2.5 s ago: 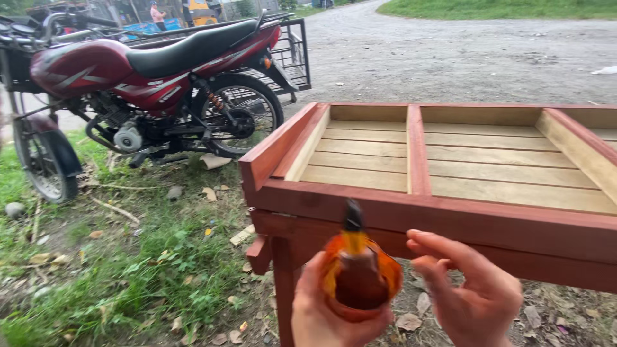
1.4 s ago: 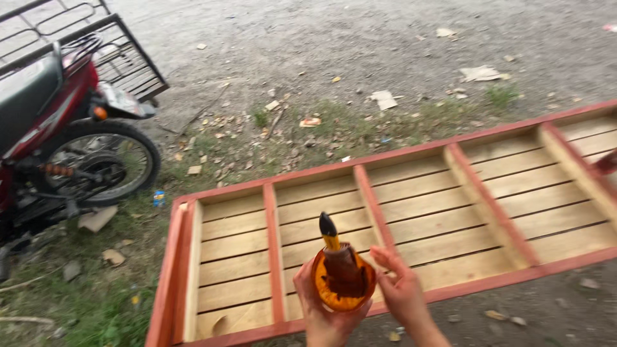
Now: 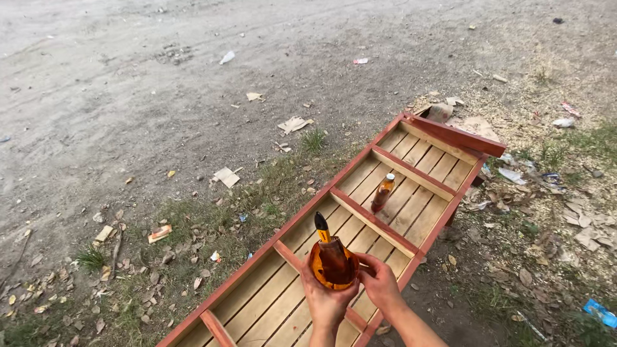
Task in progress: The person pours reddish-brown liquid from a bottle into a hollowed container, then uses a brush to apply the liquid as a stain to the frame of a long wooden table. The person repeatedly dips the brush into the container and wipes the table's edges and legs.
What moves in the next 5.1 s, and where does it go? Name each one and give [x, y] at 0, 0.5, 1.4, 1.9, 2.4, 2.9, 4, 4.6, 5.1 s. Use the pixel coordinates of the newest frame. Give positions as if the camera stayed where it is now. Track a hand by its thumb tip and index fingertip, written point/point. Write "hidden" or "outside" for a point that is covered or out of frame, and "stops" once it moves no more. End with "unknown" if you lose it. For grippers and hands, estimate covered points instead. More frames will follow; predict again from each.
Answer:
orange-stained cut plastic container: [334, 267] [345, 236] [357, 231] [351, 219] stops
yellow-handled brush wrapped in cloth: [328, 247] [339, 223] [352, 224] [346, 210] stops
glass bottle of reddish-brown stain: [383, 195] [383, 195] [382, 203] [391, 205] [370, 234] [350, 251] [338, 270] [337, 286] [339, 283]
silver bottle cap: [390, 176] [390, 176] [390, 183] [399, 184] [375, 201] hidden hidden [358, 219] [358, 218]
left hand: [356, 279]/[315, 251] [361, 257]/[323, 241] [370, 254]/[331, 248] [383, 250]/[344, 234] [375, 236]/[356, 230] [358, 249]/[338, 242] [346, 271]/[330, 257] [346, 282]/[336, 274] [353, 280]/[337, 277]
right hand: [354, 266]/[349, 254] [361, 247]/[365, 246] [368, 209]/[389, 180] [382, 214]/[393, 184] [369, 246]/[360, 224] [343, 226]/[362, 228] [344, 240]/[342, 237] [354, 240]/[348, 232] [354, 240]/[347, 231]

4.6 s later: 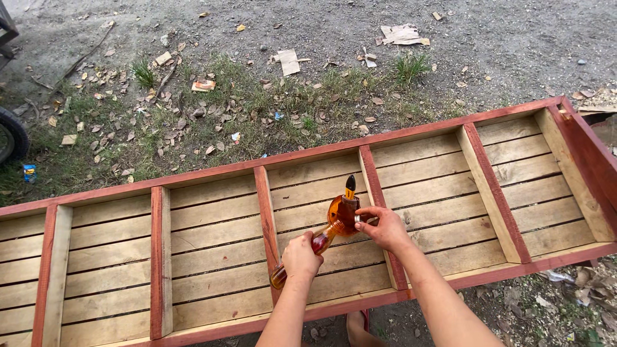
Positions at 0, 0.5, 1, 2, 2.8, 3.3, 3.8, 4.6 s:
glass bottle of reddish-brown stain: [307, 253] [312, 251] [316, 248] [320, 242] [331, 221] [313, 229] [306, 236] [301, 231]
silver bottle cap: [358, 219] [358, 217] [359, 221] [360, 225] [355, 195] hidden hidden [303, 228]
left hand: [318, 256]/[313, 242] [325, 259]/[313, 245] [327, 259]/[313, 246] [328, 259]/[313, 245] [335, 241]/[323, 219] [321, 239]/[313, 215] [322, 239]/[313, 216] [323, 234]/[311, 216]
right hand: [354, 226]/[355, 211] [354, 225]/[355, 209] [354, 227]/[356, 212] [354, 231]/[356, 215] [350, 197]/[347, 185] [333, 222]/[314, 218] [318, 222]/[328, 218] [318, 235]/[320, 217]

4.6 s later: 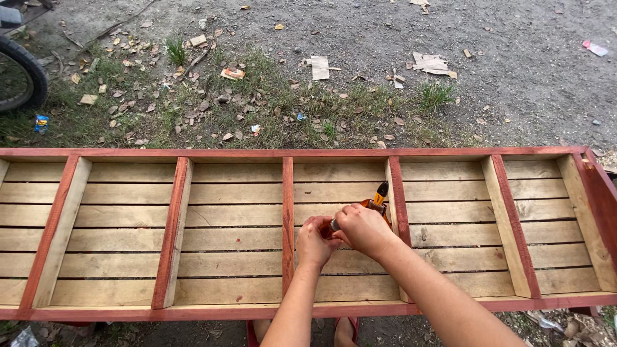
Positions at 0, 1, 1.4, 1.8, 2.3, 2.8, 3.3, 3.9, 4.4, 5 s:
orange-stained cut plastic container: [374, 210] [370, 222] [373, 223] [394, 248] [359, 329] outside outside outside outside outside
yellow-handled brush wrapped in cloth: [377, 200] [377, 206] [381, 208] [410, 230] [390, 290] outside outside outside outside outside
left hand: [341, 238]/[332, 217] [340, 255]/[303, 219] [343, 287]/[316, 255] [392, 283]/[360, 238] [357, 323]/[339, 274] outside/[306, 339] outside outside outside outside
right hand: [336, 237]/[340, 221] [350, 241]/[389, 193] [357, 237]/[389, 197] [378, 265]/[418, 222] [371, 291]/[403, 258] outside outside outside outside outside

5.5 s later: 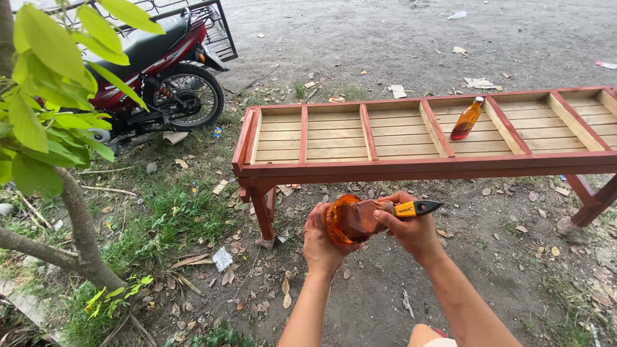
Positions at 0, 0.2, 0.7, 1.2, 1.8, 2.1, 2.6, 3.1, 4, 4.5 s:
orange-stained cut plastic container: [347, 222] [339, 218] [329, 211] [329, 196] [293, 186] [277, 189] [274, 198] [268, 204] [257, 206] [260, 198]
yellow-handled brush wrapped in cloth: [388, 210] [384, 212] [348, 191] [339, 183] [328, 181] [315, 191] [305, 186] [287, 192] [269, 189] [299, 190]
left hand: [361, 245]/[328, 205] [358, 243]/[321, 205] [340, 223]/[310, 191] [334, 208]/[313, 178] [308, 199]/[283, 178] [293, 200]/[269, 180] [285, 205]/[265, 190] [281, 210]/[260, 200] [271, 209]/[243, 203] [272, 207]/[250, 194]
right hand: [377, 212]/[380, 206] [374, 213]/[377, 203] [341, 195]/[350, 190] [332, 185]/[344, 182] [322, 181]/[326, 174] [311, 188]/[316, 180] [301, 184]/[306, 176] [284, 194]/[284, 187] [267, 190]/[261, 184] [297, 192]/[291, 187]

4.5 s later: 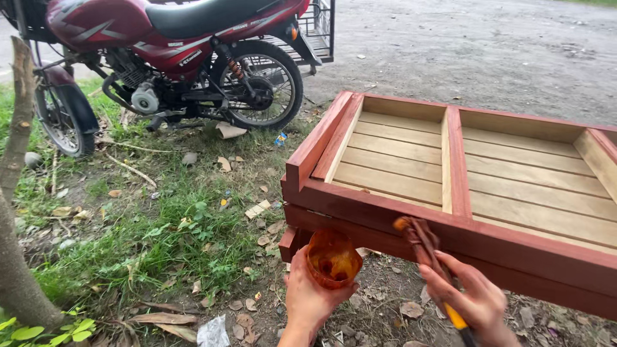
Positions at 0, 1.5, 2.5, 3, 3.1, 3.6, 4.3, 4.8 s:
orange-stained cut plastic container: [333, 260] [314, 261] [279, 259] [262, 257] [257, 260] [257, 258] [282, 252] [294, 245]
yellow-handled brush wrapped in cloth: [439, 278] [333, 238] [349, 239] [341, 246] [325, 242] [319, 242] [416, 188] [341, 170]
left hand: [353, 289]/[315, 244] [337, 285]/[291, 245] [302, 283]/[252, 249] [287, 273]/[234, 251] [280, 274]/[226, 252] [284, 273]/[230, 252] [307, 270]/[257, 242] [317, 265]/[273, 235]
right hand: [426, 278]/[420, 264] [339, 239]/[311, 228] [346, 239]/[325, 226] [337, 247]/[315, 231] [325, 245]/[304, 228] [320, 245]/[301, 230] [393, 190]/[399, 164] [332, 162]/[340, 158]

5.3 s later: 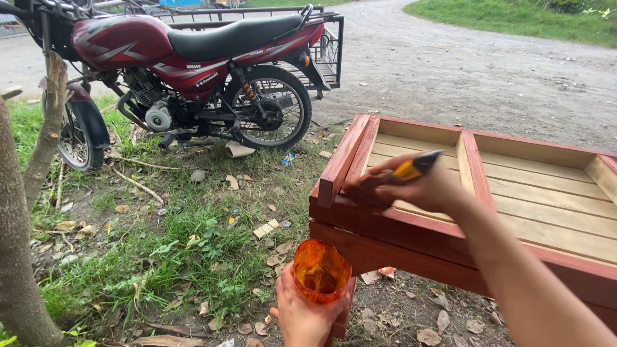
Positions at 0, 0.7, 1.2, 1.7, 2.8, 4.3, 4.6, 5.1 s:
orange-stained cut plastic container: [321, 272] [327, 272] [332, 269] [358, 274] [362, 280] [393, 293] [425, 309] [432, 316]
yellow-handled brush wrapped in cloth: [390, 178] [397, 171] [392, 164] [424, 191] [437, 207] [445, 215] outside [549, 261]
left hand: [346, 294]/[300, 257] [351, 296]/[301, 257] [359, 292]/[309, 256] [382, 300]/[336, 257] [390, 309]/[345, 262] [426, 322]/[375, 279] [454, 343]/[403, 288] outside/[410, 287]
right hand: [377, 191]/[371, 174] [378, 190]/[375, 174] [371, 162]/[371, 160] [404, 184]/[411, 185] [415, 220]/[406, 198] [431, 226]/[427, 207] outside [533, 260]/[537, 244]

